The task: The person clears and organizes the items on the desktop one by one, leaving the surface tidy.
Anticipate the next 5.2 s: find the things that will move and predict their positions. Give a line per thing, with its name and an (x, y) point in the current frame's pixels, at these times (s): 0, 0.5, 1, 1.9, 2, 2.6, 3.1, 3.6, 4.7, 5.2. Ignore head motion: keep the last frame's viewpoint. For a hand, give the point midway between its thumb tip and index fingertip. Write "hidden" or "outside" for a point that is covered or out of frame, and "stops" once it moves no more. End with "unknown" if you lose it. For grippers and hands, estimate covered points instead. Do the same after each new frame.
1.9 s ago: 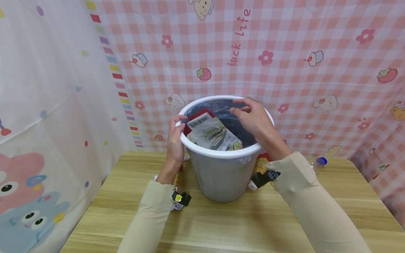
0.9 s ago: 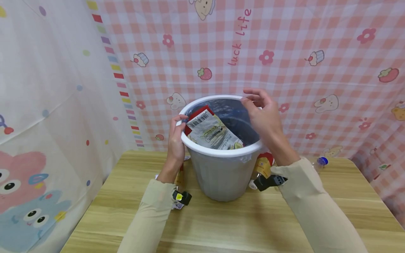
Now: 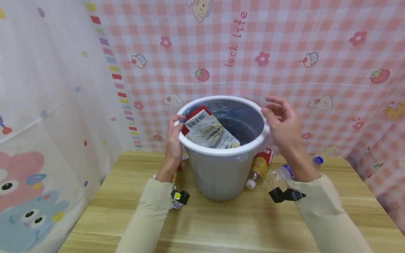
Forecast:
right hand: (261, 104) (288, 116) (304, 135) (302, 155) (301, 156) (299, 159) stops

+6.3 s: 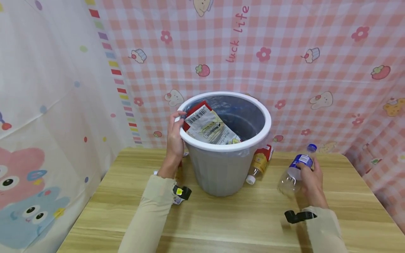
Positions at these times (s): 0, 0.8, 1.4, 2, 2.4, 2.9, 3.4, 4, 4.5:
clear Pepsi bottle with blue label: (299, 169) (300, 157) (303, 148) (303, 138) (301, 132) (298, 124) (293, 116) (285, 108) (273, 101)
right hand: (302, 158) (305, 146) (306, 138) (308, 128) (307, 121) (305, 113) (303, 104) (294, 95) (283, 88)

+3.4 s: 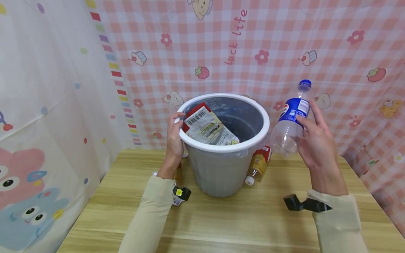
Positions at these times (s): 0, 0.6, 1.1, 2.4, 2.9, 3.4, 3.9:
clear Pepsi bottle with blue label: (291, 117) (283, 109) (272, 102) (243, 104) (242, 104) (241, 105) (241, 107)
right hand: (300, 105) (292, 96) (280, 89) (246, 93) (242, 94) stops

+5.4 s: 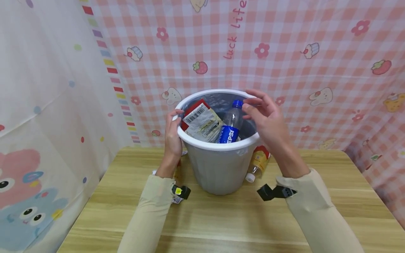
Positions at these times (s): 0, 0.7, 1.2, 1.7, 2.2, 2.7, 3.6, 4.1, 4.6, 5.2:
right hand: (242, 99) (273, 107) (285, 117) (281, 129) (277, 139) (271, 143) (264, 147) (263, 148) (259, 147) (259, 149)

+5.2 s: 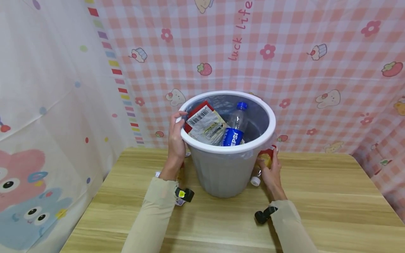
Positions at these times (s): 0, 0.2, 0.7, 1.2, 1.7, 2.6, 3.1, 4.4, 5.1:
tea bottle with red and gold label: (264, 162) (264, 162) (265, 163) (266, 164) (268, 163) (273, 161) (276, 159) (283, 148) (287, 141)
right hand: (264, 152) (264, 151) (265, 153) (266, 153) (269, 152) (273, 151) (277, 148) (285, 137) (290, 130)

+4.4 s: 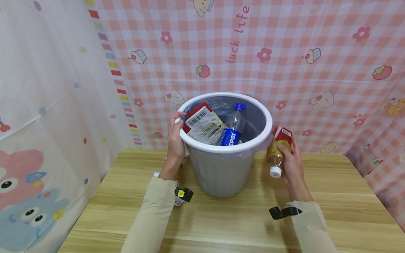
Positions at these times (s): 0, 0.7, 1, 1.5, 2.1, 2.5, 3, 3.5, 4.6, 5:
tea bottle with red and gold label: (280, 148) (283, 141) (285, 137) (293, 126) (291, 115) (289, 106) (272, 102) (261, 99) (250, 102) (250, 103)
right hand: (281, 138) (286, 130) (289, 126) (297, 115) (296, 103) (293, 92) (276, 86) (263, 83) (248, 90) (247, 91)

